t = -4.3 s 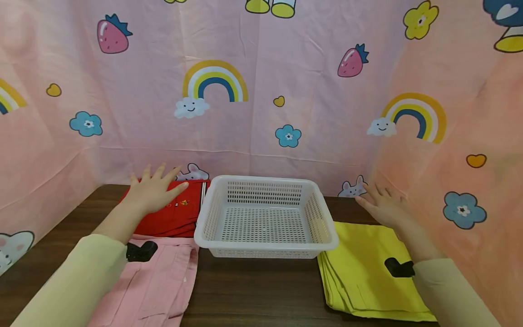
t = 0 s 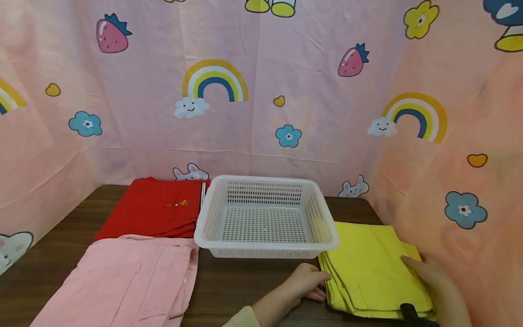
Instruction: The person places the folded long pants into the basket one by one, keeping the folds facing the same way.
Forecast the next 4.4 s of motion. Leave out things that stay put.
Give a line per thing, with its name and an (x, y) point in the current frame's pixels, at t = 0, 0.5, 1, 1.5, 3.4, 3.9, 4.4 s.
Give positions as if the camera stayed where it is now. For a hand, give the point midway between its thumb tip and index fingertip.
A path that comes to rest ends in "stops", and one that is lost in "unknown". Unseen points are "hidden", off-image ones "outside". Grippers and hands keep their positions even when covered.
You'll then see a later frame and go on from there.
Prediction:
folded yellow pants: (373, 269) (374, 268) (374, 268) (376, 268) (400, 260) (403, 257) (401, 250)
left hand: (321, 278) (333, 283) (341, 283) (337, 278) (357, 271) (360, 269) (356, 260)

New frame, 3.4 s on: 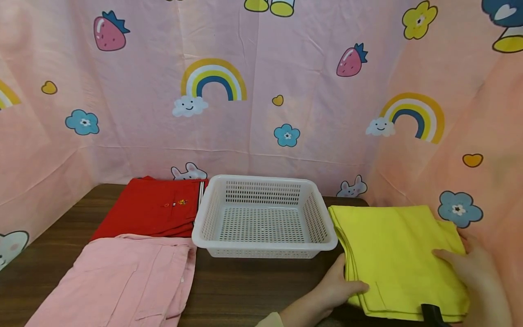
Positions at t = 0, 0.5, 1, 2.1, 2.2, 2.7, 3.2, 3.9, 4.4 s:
folded yellow pants: (397, 260) (401, 257) (399, 250) (369, 229) (367, 226) (355, 220) (341, 210) (316, 202) (296, 204)
left hand: (355, 271) (358, 269) (354, 259) (322, 231) (320, 228) (305, 215) (289, 204) (265, 196) (250, 203)
right hand: (438, 238) (450, 236) (449, 231) (415, 216) (413, 214) (399, 208) (388, 201) (358, 194) (336, 192)

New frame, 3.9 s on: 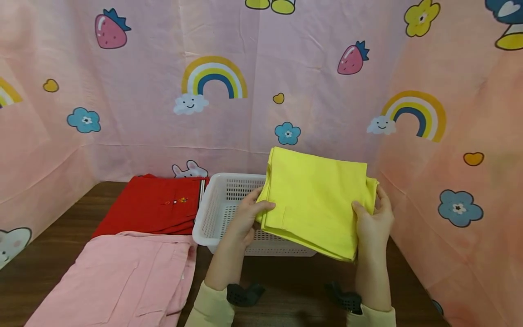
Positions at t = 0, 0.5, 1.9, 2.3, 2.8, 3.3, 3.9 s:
folded yellow pants: (316, 201) (296, 202) (293, 193) (291, 194) (285, 194) (269, 199) (266, 201)
left hand: (265, 194) (251, 202) (234, 180) (255, 193) (249, 197) (236, 194) (229, 192)
right hand: (359, 192) (336, 190) (331, 191) (331, 194) (313, 193) (303, 196) (320, 193)

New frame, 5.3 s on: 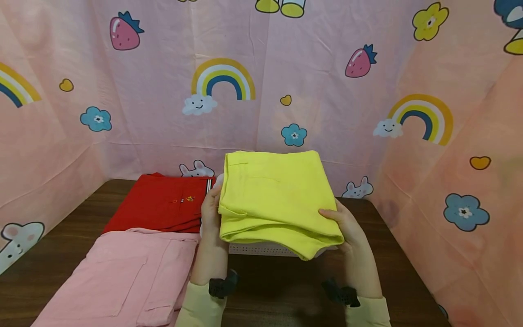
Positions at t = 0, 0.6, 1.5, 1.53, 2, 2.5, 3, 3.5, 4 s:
folded yellow pants: (276, 198) (274, 198) (275, 203) (274, 203) (274, 207) (275, 208) (274, 212) (272, 213) (270, 217)
right hand: (309, 202) (308, 197) (304, 202) (303, 203) (304, 206) (305, 208) (302, 215) (299, 220) (294, 227)

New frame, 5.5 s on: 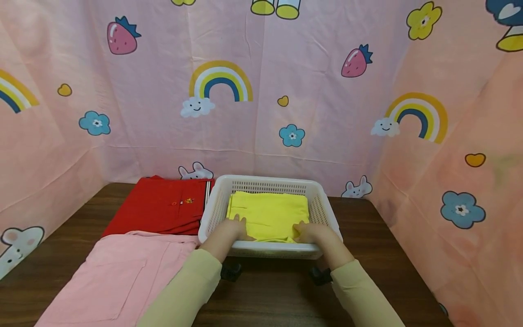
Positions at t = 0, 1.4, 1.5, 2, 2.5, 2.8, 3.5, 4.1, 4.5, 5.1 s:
left hand: (242, 228) (247, 206) (247, 205) (245, 209) (245, 209) (243, 208) (245, 218) (252, 247) (251, 249) (249, 252)
right hand: (285, 233) (281, 207) (282, 205) (282, 209) (282, 209) (283, 208) (280, 214) (275, 246) (276, 249) (280, 256)

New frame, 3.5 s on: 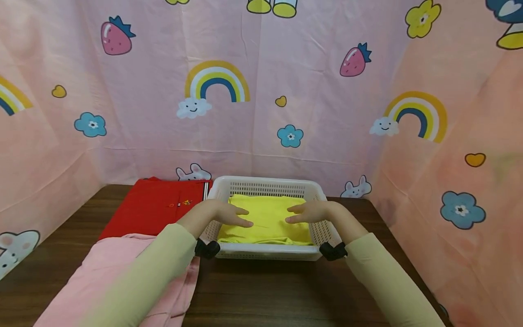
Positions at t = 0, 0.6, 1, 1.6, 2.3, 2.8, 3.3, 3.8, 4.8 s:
left hand: (243, 220) (250, 250) (249, 252) (247, 254) (247, 253) (249, 252) (249, 248) (243, 241) (188, 216)
right hand: (278, 216) (273, 248) (274, 251) (278, 259) (276, 257) (274, 256) (272, 248) (270, 241) (252, 226)

